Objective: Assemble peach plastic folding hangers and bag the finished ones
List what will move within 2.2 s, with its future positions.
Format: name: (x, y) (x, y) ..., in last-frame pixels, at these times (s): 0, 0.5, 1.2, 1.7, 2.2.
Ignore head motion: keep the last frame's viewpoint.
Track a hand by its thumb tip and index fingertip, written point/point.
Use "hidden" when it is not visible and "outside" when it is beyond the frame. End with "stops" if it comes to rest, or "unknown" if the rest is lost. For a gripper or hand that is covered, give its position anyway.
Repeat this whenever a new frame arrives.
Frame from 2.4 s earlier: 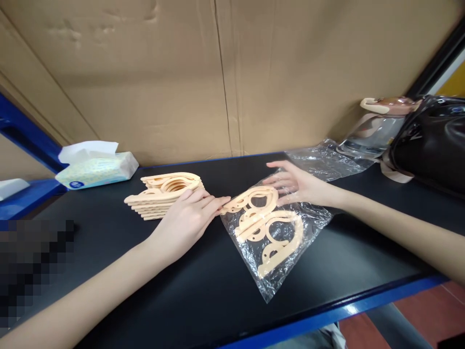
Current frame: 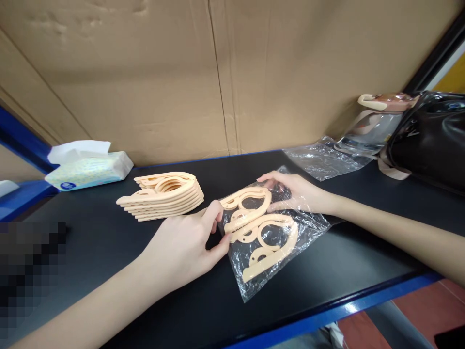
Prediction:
peach folding hanger: (161, 187) (161, 187) (161, 187) (164, 186) (162, 174)
left hand: (225, 231)/(217, 227) (214, 220)/(212, 226) (184, 185)/(181, 171) (180, 200)/(178, 179) (186, 187)/(168, 163)
right hand: (268, 212)/(258, 183) (269, 215)/(259, 186) (270, 210)/(262, 179) (273, 207)/(262, 178) (288, 173)/(277, 160)

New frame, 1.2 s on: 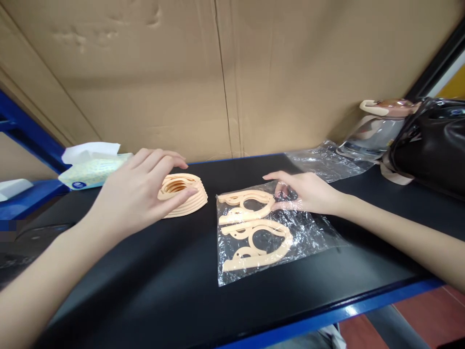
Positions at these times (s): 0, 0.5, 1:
peach folding hanger: (171, 185) (171, 186) (170, 175)
left hand: (191, 185)/(188, 172) (185, 200)/(184, 180) (193, 187)/(175, 165)
right hand: (272, 212)/(265, 181) (275, 208)/(264, 181) (290, 176)/(279, 163)

